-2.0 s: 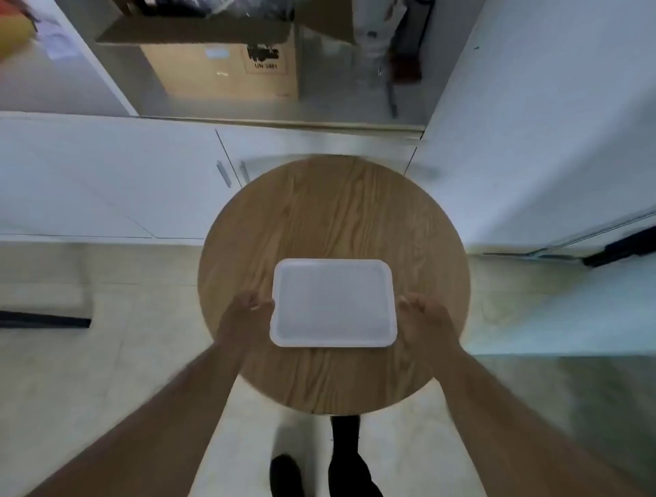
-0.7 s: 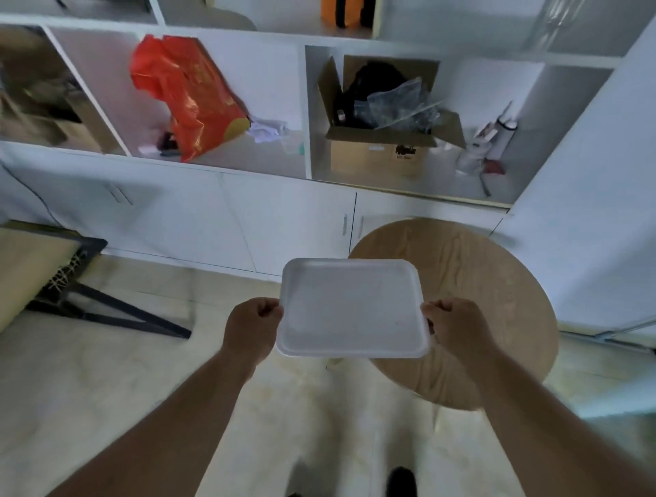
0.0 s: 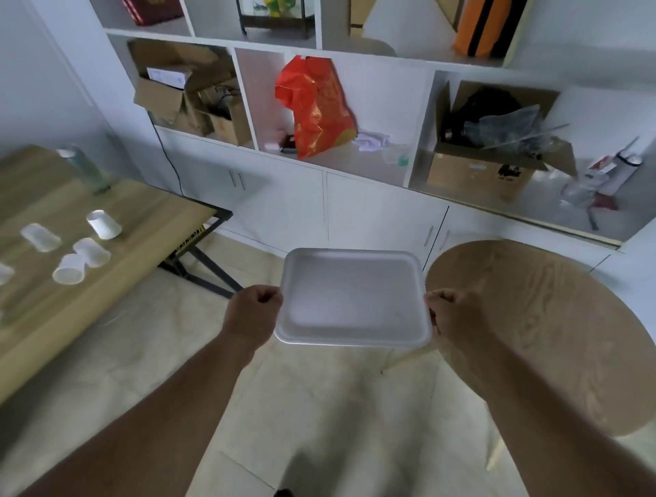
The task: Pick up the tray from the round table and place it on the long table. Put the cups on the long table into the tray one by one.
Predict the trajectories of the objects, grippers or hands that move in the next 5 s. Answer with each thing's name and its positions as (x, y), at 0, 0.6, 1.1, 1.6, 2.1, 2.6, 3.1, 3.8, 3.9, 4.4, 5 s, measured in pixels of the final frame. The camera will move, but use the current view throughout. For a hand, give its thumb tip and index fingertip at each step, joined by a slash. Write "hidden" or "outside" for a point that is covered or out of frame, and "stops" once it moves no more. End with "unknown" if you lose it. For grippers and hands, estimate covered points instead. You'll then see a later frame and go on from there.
white rectangular tray: (353, 297) (207, 288) (166, 264) (110, 249) (41, 244) (36, 246) (31, 247) (55, 252) (54, 251) (44, 237) (30, 235)
white paper cup: (104, 224) (104, 224) (104, 224) (104, 224) (104, 224) (104, 224) (104, 224) (102, 222) (102, 222) (18, 187) outside
left hand: (279, 296)/(290, 302) (126, 291)/(126, 306) (89, 269)/(101, 271) (40, 254)/(50, 255) outside outside outside outside outside outside outside
right hand: (427, 300)/(424, 317) (274, 291)/(271, 303) (227, 257)/(223, 269) (163, 242)/(156, 253) (93, 235)/(87, 248) (88, 234)/(90, 245) (85, 227)/(85, 231) (86, 221)/(103, 209) (87, 221)/(103, 211) (5, 182)/(19, 190) outside

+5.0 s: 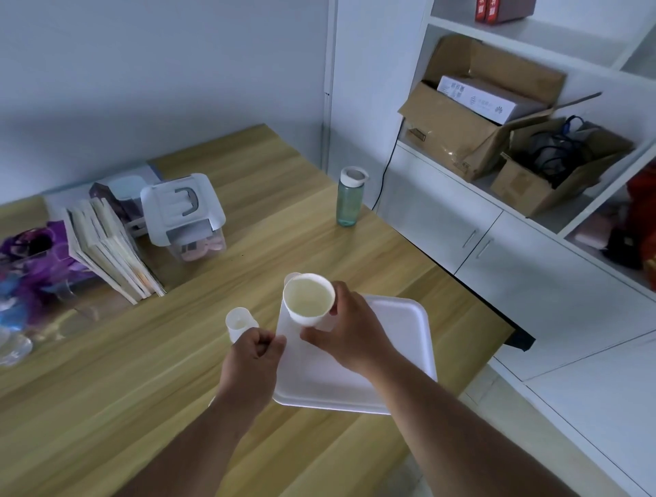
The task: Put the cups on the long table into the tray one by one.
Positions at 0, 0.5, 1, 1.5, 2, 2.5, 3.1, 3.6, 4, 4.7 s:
white rectangular tray: (354, 355) (308, 327) (296, 317) (304, 318) (317, 322) (300, 329) (273, 314) (285, 316) (303, 326) (293, 347)
white paper cup: (309, 300) (255, 285) (243, 278) (252, 279) (264, 279) (252, 287) (215, 280) (230, 282) (249, 288) (250, 299)
clear plastic cup: hidden hidden (364, 352) (401, 310) (373, 265) (334, 286) (295, 271) (306, 272) (327, 283) hidden
clear plastic cup: (346, 382) (346, 382) (346, 382) (346, 382) (346, 382) (346, 382) (348, 372) (398, 287) (329, 242) (248, 293)
left hand: (280, 335)/(283, 342) (238, 320)/(239, 327) (230, 310)/(231, 317) (238, 311)/(238, 318) (244, 314)/(245, 322) (229, 323)/(231, 331) (200, 317)/(202, 324) (212, 318)/(215, 325) (228, 325)/(231, 334) (224, 336)/(227, 344)
right hand: (304, 330)/(323, 290) (394, 295)/(411, 275) (364, 365)/(364, 325) (398, 322)/(420, 302) (357, 287)/(360, 271) (322, 315)/(351, 282) (332, 359)/(364, 351) (391, 274)/(404, 269) (329, 235)/(342, 222) (226, 311)/(234, 228)

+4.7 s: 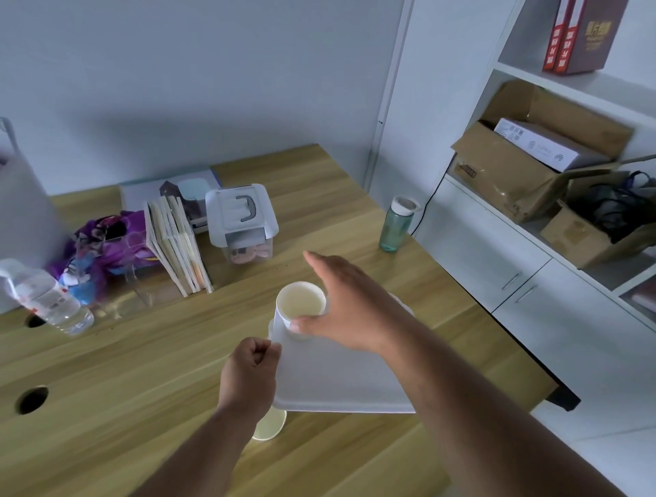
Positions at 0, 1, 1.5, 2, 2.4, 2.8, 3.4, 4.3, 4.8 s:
white rectangular tray: (338, 364) (252, 316) (258, 305) (260, 307) (271, 308) (264, 311) (197, 313) (227, 300) (241, 309)
white paper cup: (300, 309) (197, 279) (207, 275) (210, 276) (217, 273) (208, 277) (132, 289) (170, 273) (205, 269)
clear plastic cup: hidden (277, 274) (277, 267) (282, 268) (293, 265) (285, 268) (218, 269) (247, 260) (284, 256)
clear plastic cup: hidden (331, 305) (331, 301) (363, 264) (328, 228) (285, 241) (217, 263) (246, 253) (283, 251)
clear plastic cup: hidden hidden (279, 339) (279, 339) (279, 339) (279, 339) (279, 339) (322, 259) (247, 281)
left hand: (275, 342)/(276, 350) (184, 314)/(185, 321) (196, 306)/(197, 313) (198, 306)/(199, 312) (200, 307)/(202, 315) (190, 313)/(194, 320) (118, 326)/(122, 334) (155, 308)/(158, 317) (185, 306)/(186, 316)
right hand: (293, 319)/(306, 243) (351, 335)/(373, 307) (330, 308)/(331, 277) (360, 266)/(368, 275) (307, 256)/(321, 231) (272, 266)/(291, 237) (282, 305)/(297, 278) (329, 256)/(332, 271) (250, 310)/(248, 290)

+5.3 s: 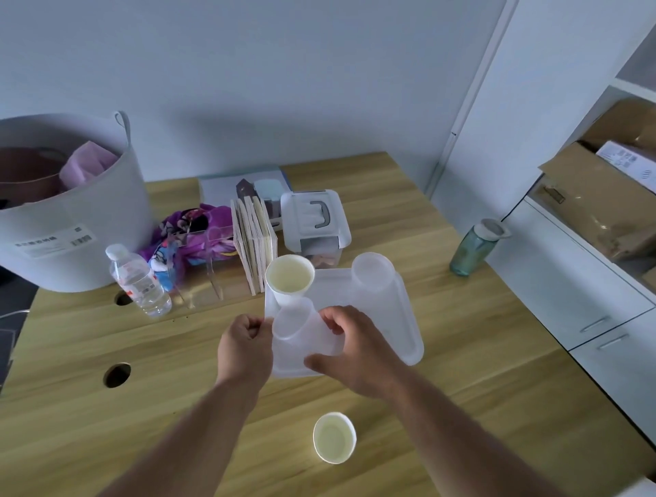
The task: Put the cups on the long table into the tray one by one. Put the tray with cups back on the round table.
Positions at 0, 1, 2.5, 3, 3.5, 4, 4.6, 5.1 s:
white rectangular tray: (343, 320) (310, 312) (327, 355) (361, 389) (482, 479) outside hidden hidden
white paper cup: (290, 278) (261, 275) (272, 303) (303, 318) (429, 370) outside outside hidden
white paper cup: (334, 438) (334, 438) (359, 373) (399, 398) outside outside hidden hidden
clear plastic cup: (371, 280) (336, 273) (363, 306) (406, 338) (561, 438) outside hidden hidden
clear plastic cup: (372, 275) (337, 268) (363, 302) (409, 332) (564, 430) outside hidden hidden
clear plastic cup: (297, 323) (272, 325) (276, 370) (298, 394) (413, 460) outside hidden hidden
left hand: (268, 316)/(269, 326) (244, 310)/(244, 316) (246, 344)/(248, 351) (273, 361)/(276, 367) (382, 411)/(389, 423) outside outside unknown
right hand: (306, 358)/(317, 317) (345, 467)/(331, 399) (357, 411)/(377, 334) (463, 410)/(466, 435) outside outside unknown

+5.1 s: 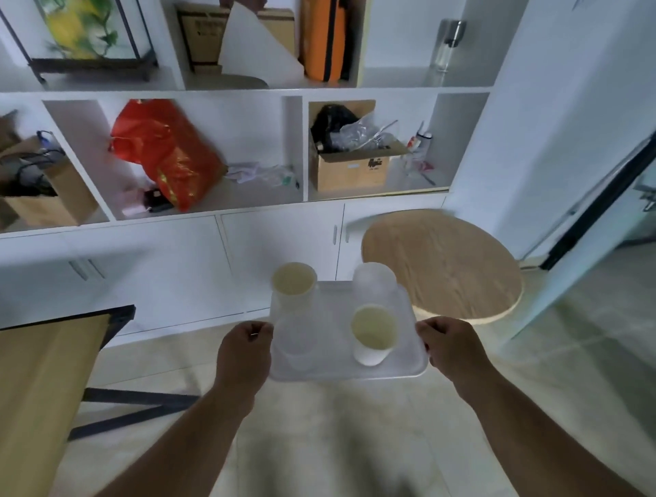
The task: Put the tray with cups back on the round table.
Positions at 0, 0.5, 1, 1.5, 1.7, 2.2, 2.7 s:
white rectangular tray: (344, 330) (434, 297) (482, 271) (483, 245) (483, 243) (473, 262) (462, 277)
white paper cup: (294, 284) (383, 260) (438, 239) (444, 220) (447, 221) (443, 248) (433, 266)
white paper cup: (373, 334) (459, 296) (503, 271) (503, 246) (503, 245) (491, 266) (479, 281)
clear plastic cup: (373, 287) (452, 256) (497, 237) (496, 217) (496, 218) (481, 242) (469, 259)
clear plastic cup: (374, 282) (453, 252) (497, 233) (496, 214) (495, 215) (481, 240) (469, 258)
clear plastic cup: (298, 339) (395, 309) (449, 279) (456, 253) (460, 253) (459, 274) (449, 290)
left hand: (272, 327)/(279, 327) (371, 299)/(376, 300) (430, 271)/(435, 272) (438, 245)/(443, 247) (441, 246)/(445, 246) (445, 271)/(446, 267) (434, 286)/(435, 292)
right hand: (420, 328)/(419, 343) (496, 289)/(493, 300) (534, 266)/(533, 278) (531, 241)/(528, 250) (527, 239)/(523, 248) (509, 261)/(511, 266) (495, 273)/(497, 280)

